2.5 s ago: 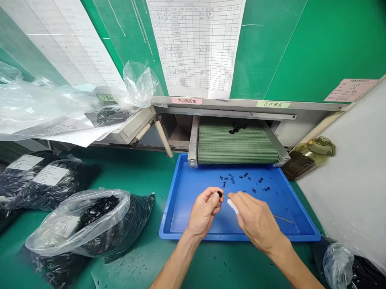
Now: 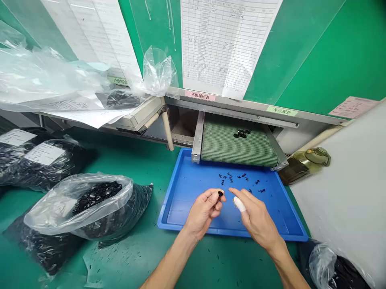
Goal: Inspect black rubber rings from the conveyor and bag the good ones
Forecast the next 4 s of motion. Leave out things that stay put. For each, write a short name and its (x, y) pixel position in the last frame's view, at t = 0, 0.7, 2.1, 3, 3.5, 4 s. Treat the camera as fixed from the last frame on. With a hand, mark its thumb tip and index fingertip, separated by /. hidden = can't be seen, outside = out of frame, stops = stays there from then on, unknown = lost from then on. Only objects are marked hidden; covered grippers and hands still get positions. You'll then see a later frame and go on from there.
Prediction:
small white trimming tool: (239, 204) (234, 218) (226, 217) (247, 177) (247, 132) (244, 137)
black rubber rings: (220, 194) (220, 209) (211, 211) (208, 205) (207, 203) (206, 201)
left hand: (219, 192)/(223, 193) (218, 201)/(223, 211) (221, 213)/(218, 217) (210, 197)/(211, 201) unknown
right hand: (238, 201)/(227, 190) (244, 218)/(229, 215) (228, 218)/(219, 222) (248, 177)/(239, 171) (250, 134)/(244, 131) (247, 136)/(240, 136)

